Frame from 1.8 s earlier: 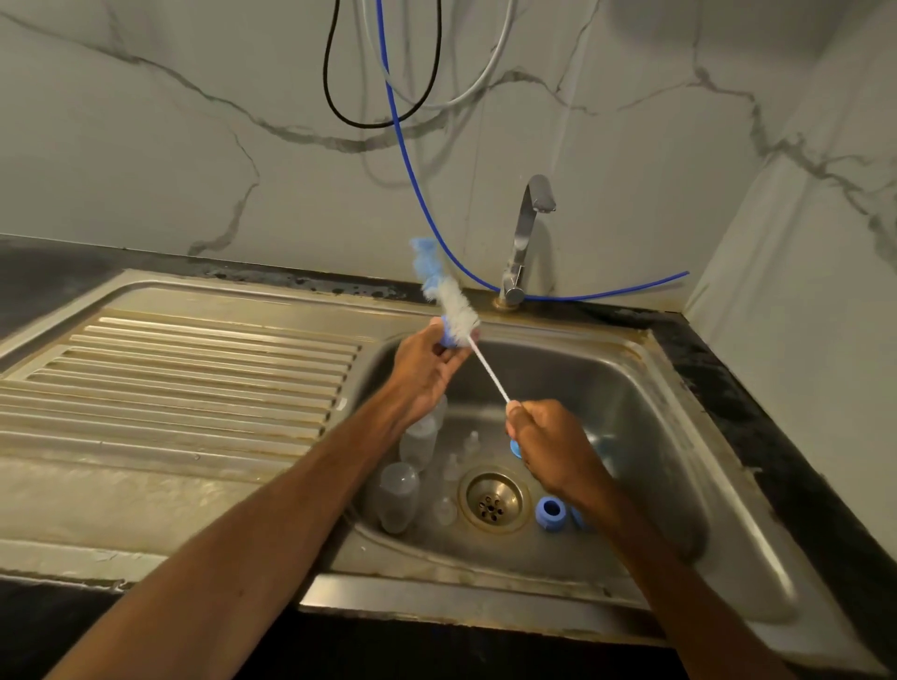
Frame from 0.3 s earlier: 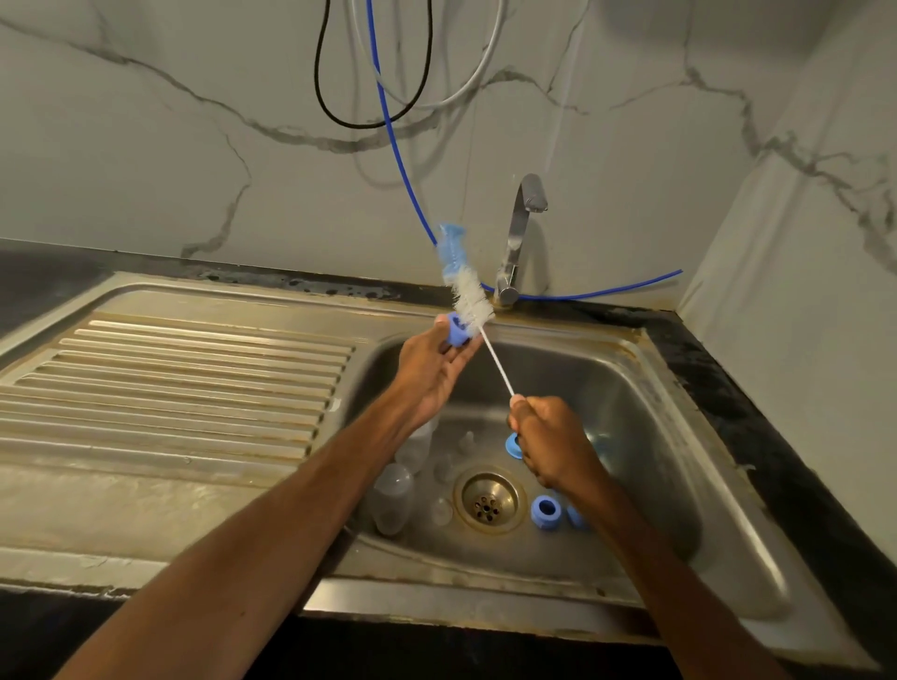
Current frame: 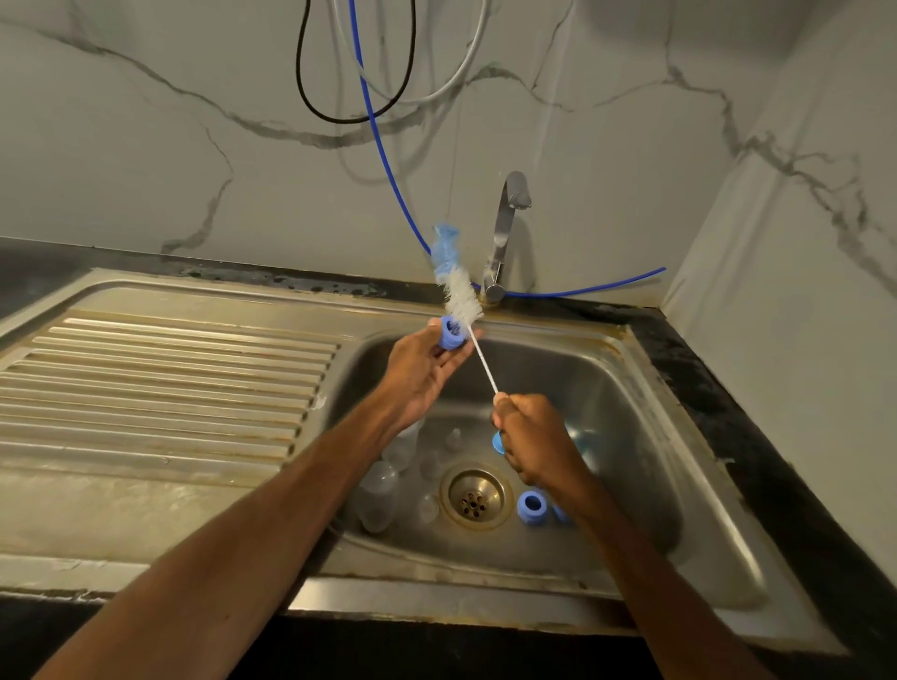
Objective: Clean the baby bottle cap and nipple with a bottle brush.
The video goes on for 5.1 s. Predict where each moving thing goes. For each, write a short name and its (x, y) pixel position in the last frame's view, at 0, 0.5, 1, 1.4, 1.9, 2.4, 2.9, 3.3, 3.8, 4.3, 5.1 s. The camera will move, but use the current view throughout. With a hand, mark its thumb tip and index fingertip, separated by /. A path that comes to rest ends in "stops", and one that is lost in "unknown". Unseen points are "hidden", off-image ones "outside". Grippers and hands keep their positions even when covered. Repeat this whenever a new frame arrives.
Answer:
blue and white bottle brush: (464, 306) (477, 302) (461, 298) (442, 306) (455, 290) (439, 314) (432, 321) (431, 316) (428, 316) (424, 333) (427, 323)
periwinkle bottle screw ring: (453, 332) (471, 345) (447, 322) (427, 319) (446, 320) (417, 322) (419, 336) (420, 332) (433, 344) (410, 340) (431, 348)
left hand: (437, 324)/(453, 325) (469, 333)/(477, 335) (442, 316)/(451, 310) (430, 316)/(441, 314) (450, 328)/(449, 307) (421, 324)/(428, 320) (427, 337)/(423, 326) (426, 337)/(422, 330) (436, 346)/(429, 341) (421, 338)/(417, 331) (433, 348)/(423, 339)
right hand: (498, 393)/(498, 428) (521, 382)/(518, 418) (511, 387)/(511, 428) (495, 395)/(503, 439) (501, 382)/(506, 427) (495, 398)/(502, 442) (491, 404)/(498, 445) (485, 401)/(492, 442) (486, 399)/(493, 440) (487, 414)/(497, 456) (488, 402)/(498, 443)

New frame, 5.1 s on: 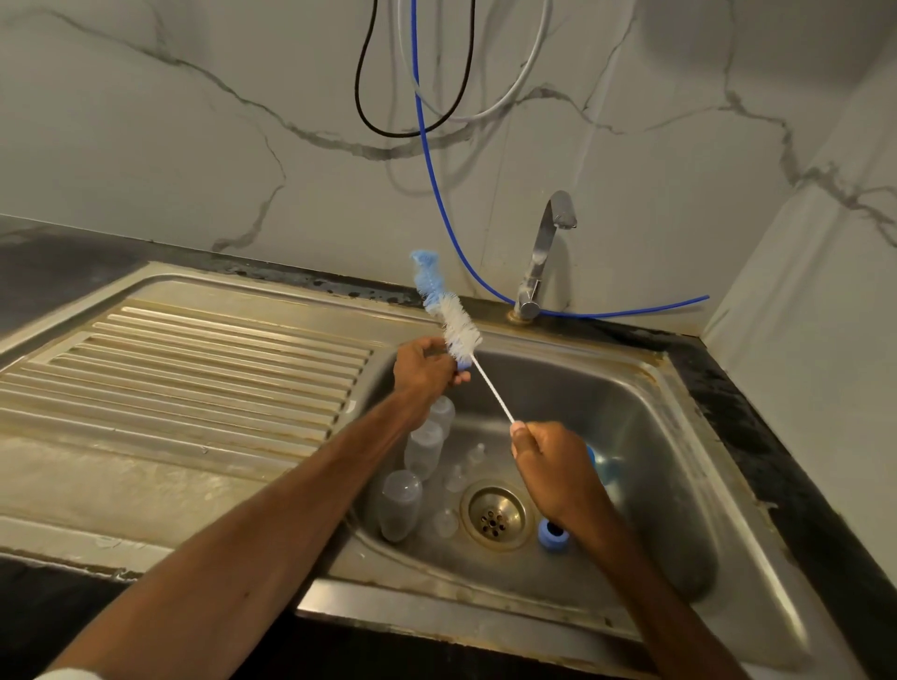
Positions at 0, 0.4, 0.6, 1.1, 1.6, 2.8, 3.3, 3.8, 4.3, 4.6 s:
blue and white bottle brush: (462, 336) (482, 321) (476, 337) (483, 323) (474, 339) (548, 296) (567, 280) stops
periwinkle bottle screw ring: (462, 360) (475, 356) (457, 351) (478, 360) (451, 348) (529, 411) (568, 480) (553, 501) stops
left hand: (464, 361)/(455, 351) (468, 357)/(465, 344) (456, 350)/(454, 336) (470, 358)/(473, 348) (452, 348)/(452, 343) (541, 424)/(521, 419) (560, 498)/(564, 471) (547, 503)/(555, 483) (545, 493)/(554, 478) (540, 498)/(549, 479)
right hand: (518, 420)/(526, 463) (524, 409)/(529, 451) (524, 426)/(532, 468) (523, 412)/(528, 452) (523, 426)/(532, 470) (595, 387)/(593, 429) (614, 385)/(606, 421) stops

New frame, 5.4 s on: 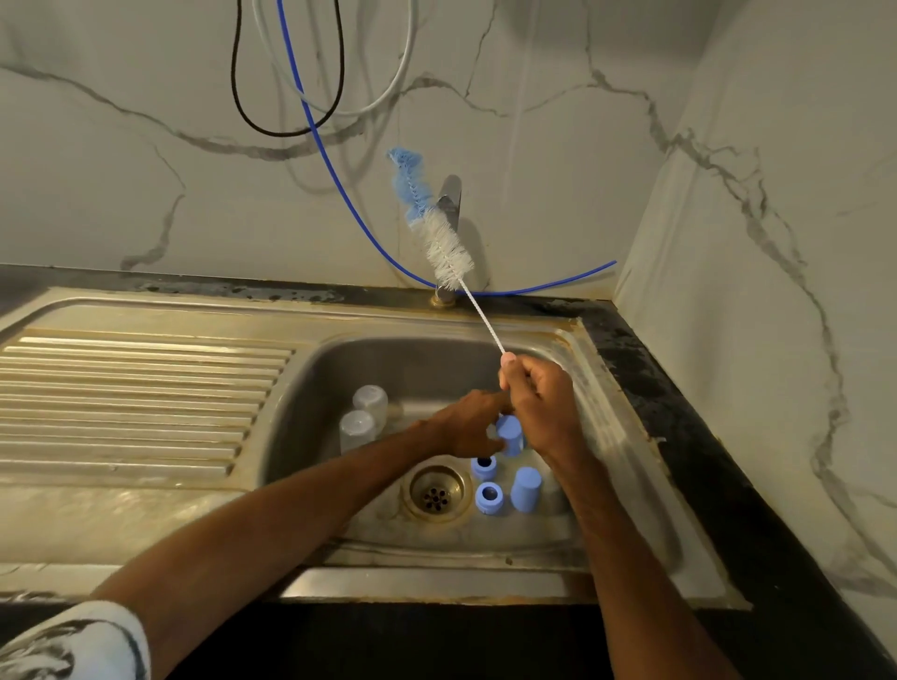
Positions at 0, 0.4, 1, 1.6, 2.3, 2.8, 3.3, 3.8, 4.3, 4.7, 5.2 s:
blue and white bottle brush: (451, 261) (404, 294) (401, 335) (386, 349) (390, 349) (373, 355) (383, 344) (378, 356) (375, 355) (372, 351) (375, 359)
periwinkle bottle cap: (510, 433) (415, 360) (312, 311) (332, 316) (336, 320) (318, 317) stops
left hand: (499, 441)/(503, 419) (407, 351)/(411, 344) (292, 301)/(312, 307) (314, 303)/(340, 312) (319, 311)/(350, 319) (306, 306)/(328, 316) stops
right hand: (509, 356)/(505, 388) (473, 375)/(487, 414) (481, 388)/(481, 411) (465, 395)/(470, 416) (462, 398)/(473, 432) (472, 388)/(473, 410) (464, 393)/(474, 425) (477, 388)/(477, 426) (467, 398)/(467, 435) (471, 394)/(466, 427) (469, 396)/(464, 436)

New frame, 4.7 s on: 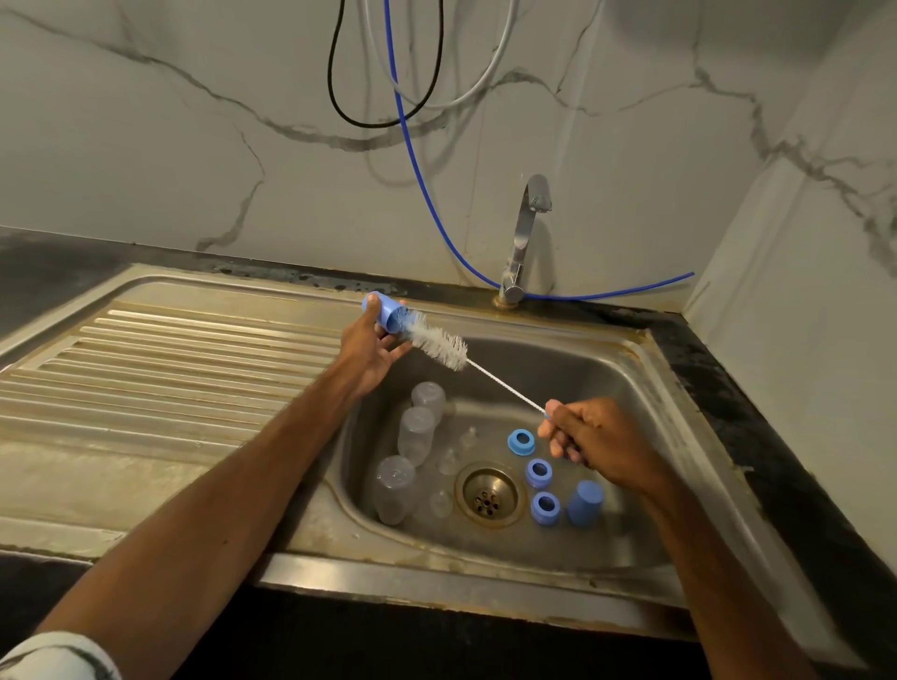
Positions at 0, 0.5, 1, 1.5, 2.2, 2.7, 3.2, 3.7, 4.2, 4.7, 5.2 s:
blue and white bottle brush: (448, 351) (451, 358) (452, 356) (489, 302) (448, 330) (463, 295) (466, 317) (474, 307) (472, 333) (480, 310) (484, 327)
periwinkle bottle cap: (387, 313) (389, 311) (365, 303) (434, 322) (421, 327) (454, 332) (442, 331) (451, 328) (442, 328) (452, 326) (458, 324)
left hand: (378, 301)/(392, 312) (383, 300)/(394, 311) (352, 294)/(374, 305) (427, 304)/(446, 317) (420, 310)/(434, 313) (452, 305)/(467, 320) (439, 308)/(455, 317) (451, 310)/(461, 316) (438, 313)/(453, 319) (458, 313)/(468, 324) (447, 322)/(455, 325)
right hand: (548, 403)/(541, 437) (546, 404)/(538, 445) (550, 398)/(549, 436) (540, 393)/(529, 413) (504, 412)/(499, 444) (504, 384)/(494, 414) (505, 407)/(500, 438) (511, 395)/(504, 425) (511, 417)/(506, 451) (513, 399)/(506, 426) (518, 412)/(512, 444)

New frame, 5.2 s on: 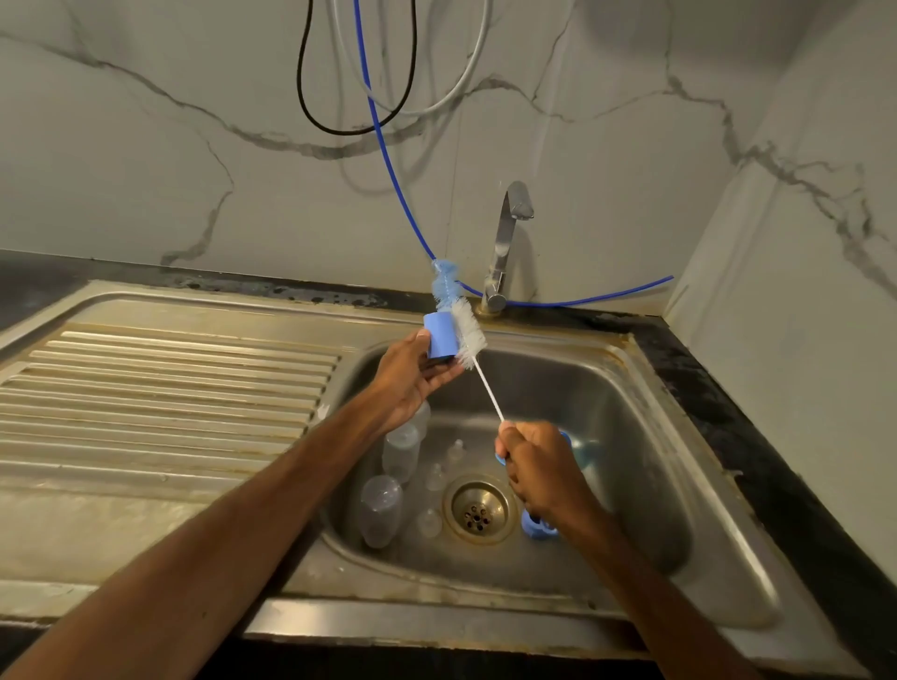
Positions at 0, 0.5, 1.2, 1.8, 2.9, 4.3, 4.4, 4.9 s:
blue and white bottle brush: (468, 339) (475, 310) (450, 336) (467, 333) (475, 320) (466, 317) (452, 321) (450, 319)
periwinkle bottle cap: (442, 335) (458, 348) (435, 359) (437, 345) (456, 346) (444, 343) (436, 343) (428, 339)
left hand: (430, 334)/(438, 337) (459, 340)/(464, 336) (450, 363)/(442, 345) (454, 355)/(443, 329) (465, 355)/(457, 334) (447, 334)/(449, 337) (444, 327)/(447, 332) (438, 323)/(441, 328)
right hand: (507, 426)/(502, 460) (506, 403)/(503, 437) (501, 414)/(498, 453) (512, 419)/(512, 455) (513, 414)/(510, 439) (502, 406)/(497, 436) (494, 413)/(490, 443) (488, 411)/(486, 442)

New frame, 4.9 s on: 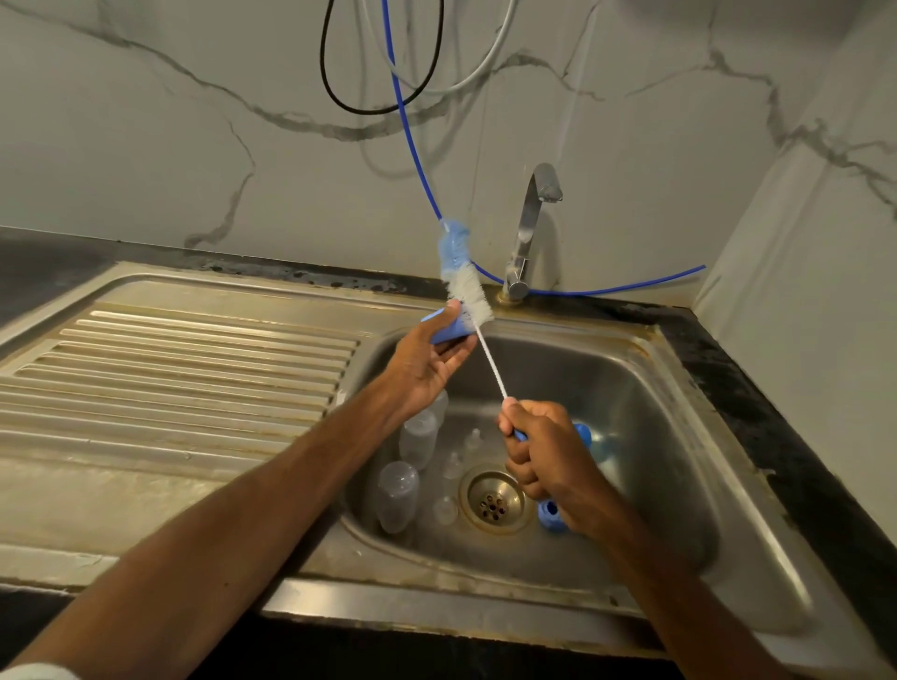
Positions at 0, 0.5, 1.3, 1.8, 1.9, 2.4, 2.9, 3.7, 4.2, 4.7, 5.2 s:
blue and white bottle brush: (472, 304) (468, 306) (491, 291) (471, 306) (502, 284) (536, 292) (645, 229) (672, 244) (615, 241) (531, 269) (517, 273)
periwinkle bottle cap: (448, 325) (437, 323) (457, 317) (438, 317) (481, 333) (516, 366) (578, 406) (595, 463) (587, 470) stops
clear baby bottle: (397, 495) (397, 495) (397, 495) (397, 495) (397, 495) (397, 495) (397, 495) (397, 495) (397, 495) (397, 495) (426, 460)
left hand: (459, 309)/(462, 314) (448, 305)/(450, 309) (467, 305)/(467, 316) (449, 302)/(455, 317) (495, 322)/(496, 337) (527, 364)/(522, 352) (584, 430)/(581, 389) (594, 485)/(595, 451) (540, 433)/(551, 415) (453, 479)/(417, 441) (427, 478)/(442, 426)
right hand: (509, 400)/(507, 431) (508, 399)/(504, 432) (516, 395)/(511, 424) (506, 404)/(504, 435) (524, 379)/(519, 408) (576, 378)/(573, 416) (669, 360)/(652, 391) (678, 361)/(654, 383) (640, 365)/(622, 392) (588, 375)/(579, 410) (577, 380)/(572, 416)

